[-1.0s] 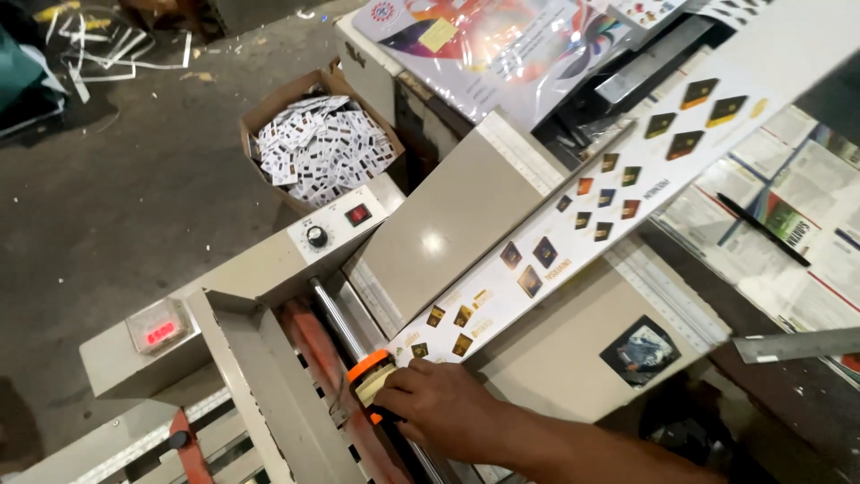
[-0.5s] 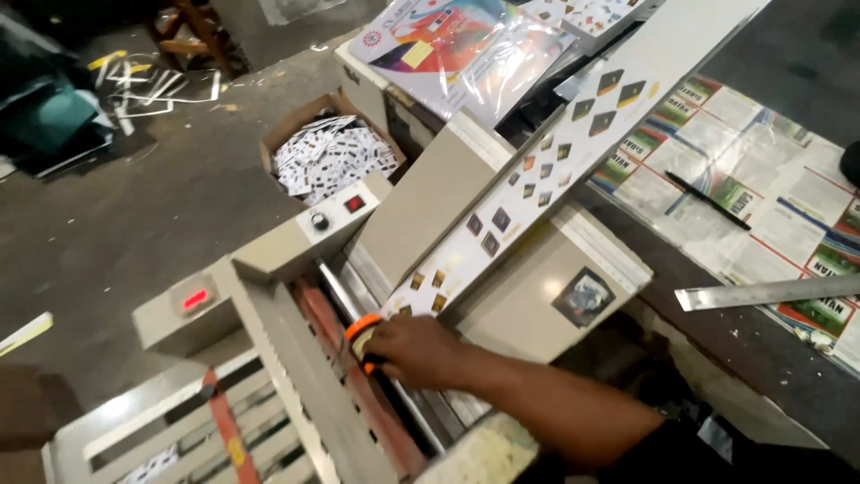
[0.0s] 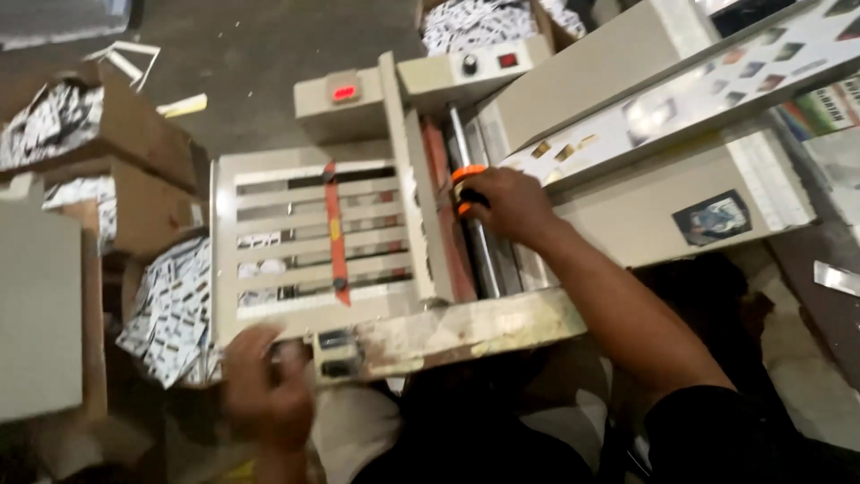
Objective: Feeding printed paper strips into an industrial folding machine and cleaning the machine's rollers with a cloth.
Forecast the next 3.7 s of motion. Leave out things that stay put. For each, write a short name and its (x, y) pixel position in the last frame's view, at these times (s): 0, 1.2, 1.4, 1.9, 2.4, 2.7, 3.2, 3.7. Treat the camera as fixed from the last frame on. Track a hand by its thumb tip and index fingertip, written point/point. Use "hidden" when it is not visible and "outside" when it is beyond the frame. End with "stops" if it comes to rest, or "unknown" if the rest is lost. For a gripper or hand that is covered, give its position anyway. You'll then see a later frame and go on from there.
small black cloth: (472, 196) (487, 185) (487, 184) (489, 184) (487, 184) (493, 176) (488, 181) (489, 183)
long white printed paper strip: (685, 101) (645, 120) stops
left hand: (298, 353)/(281, 334) (398, 326)/(387, 311) stops
right hand: (473, 212)/(467, 190) (488, 196)/(483, 178) (487, 195)/(482, 178) (491, 194)/(484, 176) (492, 192)/(485, 174) (504, 184)/(495, 170) (489, 192)/(484, 175) (491, 192)/(484, 176)

